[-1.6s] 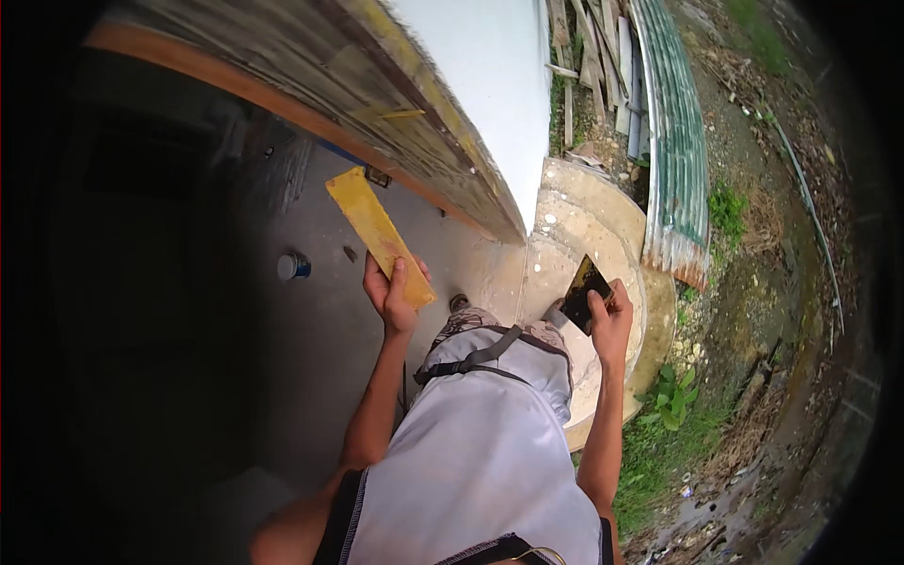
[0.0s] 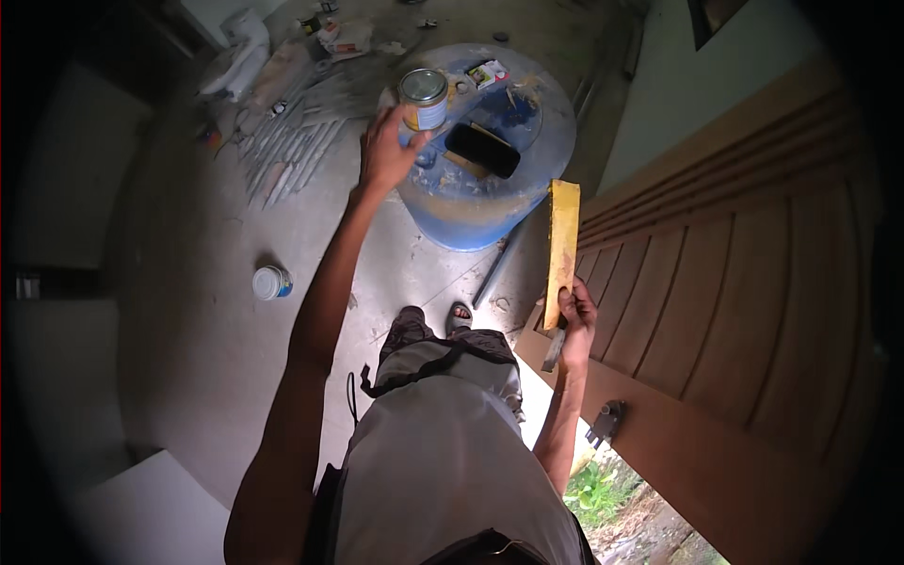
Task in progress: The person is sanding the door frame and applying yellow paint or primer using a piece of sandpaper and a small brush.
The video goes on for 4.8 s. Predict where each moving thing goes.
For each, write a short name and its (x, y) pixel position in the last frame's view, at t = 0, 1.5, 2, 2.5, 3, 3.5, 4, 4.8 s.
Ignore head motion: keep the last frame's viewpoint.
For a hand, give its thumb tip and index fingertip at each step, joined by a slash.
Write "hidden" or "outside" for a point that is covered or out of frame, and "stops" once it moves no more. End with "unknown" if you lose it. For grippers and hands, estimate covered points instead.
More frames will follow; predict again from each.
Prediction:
flat yellow-stained wooden stick: (562, 254) (452, 114) (451, 131) (464, 133) (464, 137) (443, 127) (474, 112) (569, 166)
dark metal scraper blade: (554, 350) (486, 152) (478, 182) (489, 183) (488, 193) (469, 178) (472, 178) (497, 223)
round metal can lid: (422, 85) (381, 70) (379, 74) (364, 82) (367, 92) (368, 92) (373, 94) (436, 98)
left hand: (430, 135)/(416, 117) (379, 78)/(389, 69) (379, 85)/(383, 72) (368, 89)/(370, 79) (372, 99)/(373, 88) (375, 98)/(374, 86) (388, 108)/(382, 79) (432, 126)/(441, 76)
right hand: (562, 289)/(556, 274) (471, 109)/(477, 124) (457, 153)/(469, 152) (474, 148)/(461, 159) (477, 148)/(468, 157) (475, 135)/(445, 147) (497, 137)/(452, 137) (571, 203)/(534, 194)

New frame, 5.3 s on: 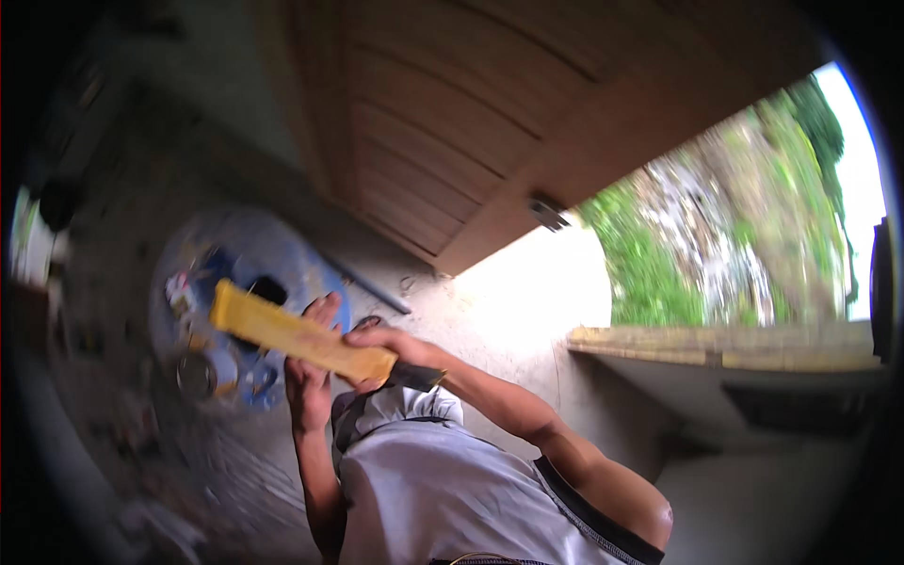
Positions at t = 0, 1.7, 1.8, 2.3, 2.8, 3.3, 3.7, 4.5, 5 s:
flat yellow-stained wooden stick: (299, 336) (665, 296) (672, 306) (672, 291) (614, 280) (624, 231) (640, 204) (683, 210) (706, 231)
dark metal scraper blade: (414, 376) (697, 330) (691, 332) (686, 328) (742, 333) (863, 308) hidden hidden hidden
left hand: (310, 360)/(315, 303) (654, 322)/(662, 305) (653, 318)/(682, 298) (637, 296)/(680, 285) (611, 301)/(614, 290) (622, 259)/(618, 246) (635, 230)/(630, 217) (679, 228)/(677, 225) (702, 242)/(700, 241)
right hand: (350, 326)/(341, 367) (707, 332)/(706, 315) (705, 330)/(701, 319) (695, 329)/(696, 318) (746, 344)/(750, 328) (863, 321)/(867, 318) unknown

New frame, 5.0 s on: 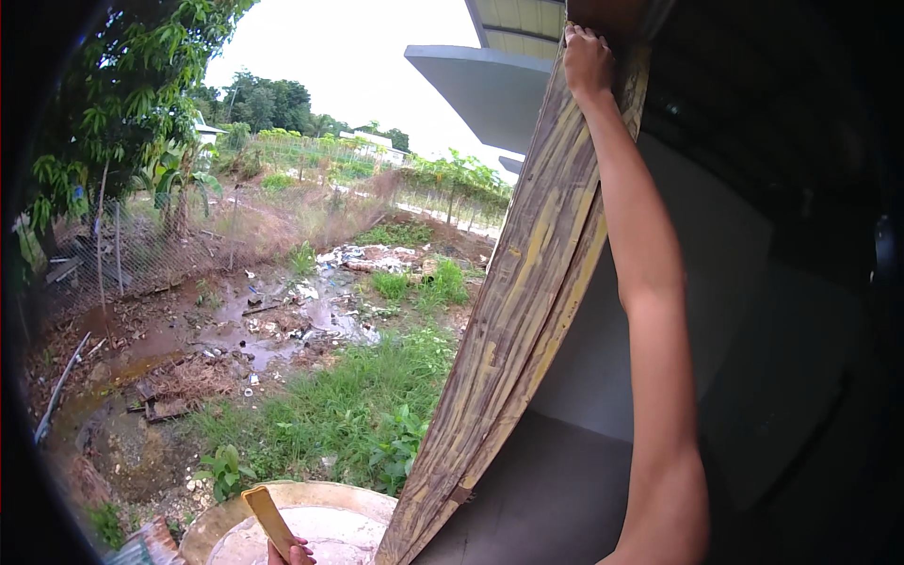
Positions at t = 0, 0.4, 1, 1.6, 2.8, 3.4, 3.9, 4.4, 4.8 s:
flat yellow-stained wooden stick: (275, 527) (245, 512) (253, 512) (256, 508) (243, 510) (246, 507) (245, 502) (251, 509) (262, 510)
dark metal scraper blade: (572, 31) (576, 31) (581, 30) (590, 28) (600, 23) (607, 49) (589, 42) (597, 37) (588, 73)
left hand: (295, 549)/(292, 544) (266, 534)/(261, 530) (272, 534)/(267, 529) (274, 528)/(271, 524) (264, 533)/(260, 529) (265, 531)/(262, 526) (261, 526)/(260, 522) (268, 530)/(267, 526) (272, 520)/(269, 513)
right hand: (572, 33)/(568, 24) (616, 2)/outside (592, 26)/(581, 21) (604, 23)/(592, 18) (599, 19)/(595, 15) (618, 50)/(603, 35) (601, 35)/(591, 29) (610, 32)/(606, 23) (565, 72)/(590, 58)

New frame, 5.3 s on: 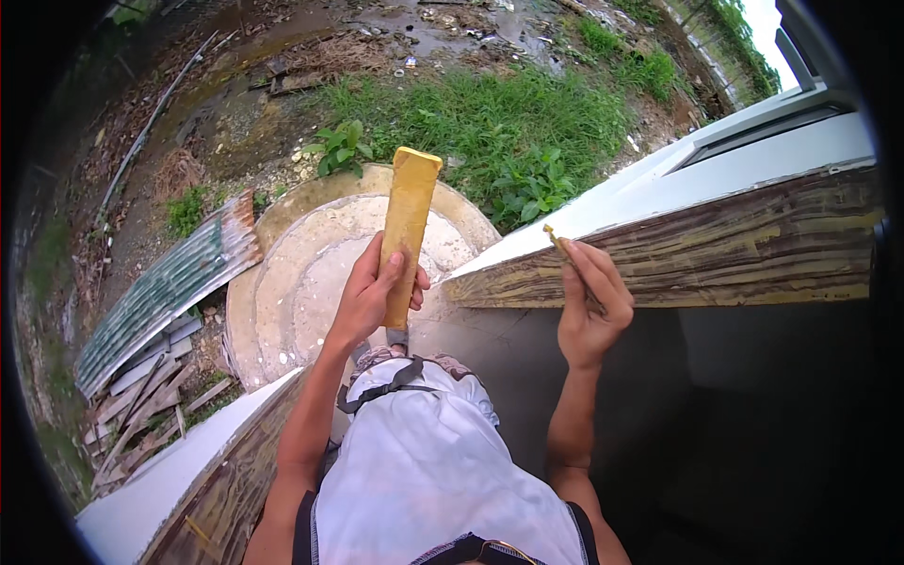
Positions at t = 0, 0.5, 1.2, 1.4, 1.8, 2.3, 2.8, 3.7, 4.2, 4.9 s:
flat yellow-stained wooden stick: (405, 236) (402, 271) (367, 250) (374, 268) (375, 304) (324, 404) (385, 481) (351, 543) hidden hidden
dark metal scraper blade: (565, 253) (460, 272) (464, 280) (458, 285) (445, 325) (453, 364) (433, 445) outside hidden hidden
left hand: (399, 246)/(413, 239) (398, 279)/(411, 276) (372, 290)/(361, 263) (360, 304)/(343, 252) (335, 342)/(328, 296) (330, 440)/(305, 417) (391, 505)/(372, 478) (367, 546)/(354, 538) (342, 560)/(339, 557) (267, 490)/(260, 482)
right hand: (576, 261)/(580, 238) (445, 299)/(432, 285) (477, 290)/(462, 258) (480, 270)/(456, 254) (445, 306)/(433, 306) (469, 352)/(454, 319) (437, 433)/(408, 424) outside unknown

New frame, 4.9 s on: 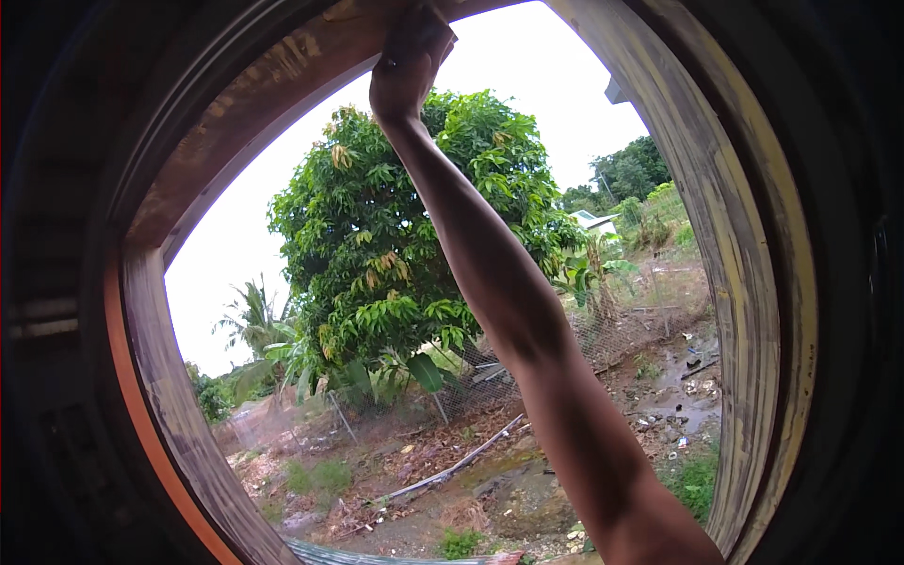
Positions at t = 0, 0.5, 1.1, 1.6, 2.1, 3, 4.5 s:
dark metal scraper blade: (435, 31) hidden hidden (507, 17) (427, 25) (403, 15) (454, 7)
right hand: (421, 20)/outside outside outside (497, 12)/outside (431, 17)/(427, 1) (429, 19)/(419, 1) (413, 39)/(433, 34)

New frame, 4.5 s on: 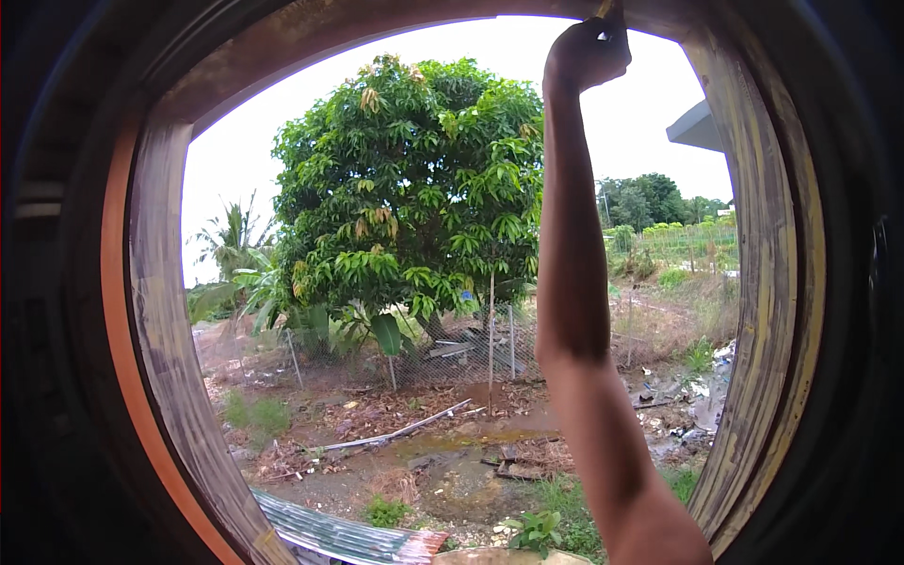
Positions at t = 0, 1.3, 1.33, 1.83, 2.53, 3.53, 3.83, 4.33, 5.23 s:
dark metal scraper blade: (607, 14) (551, 18) (520, 20) (528, 46) (524, 44) outside outside outside outside
right hand: (560, 21)/(574, 25) (538, 21)/(537, 7) (510, 19)/(509, 5) (541, 11)/outside (541, 12)/outside outside outside outside outside

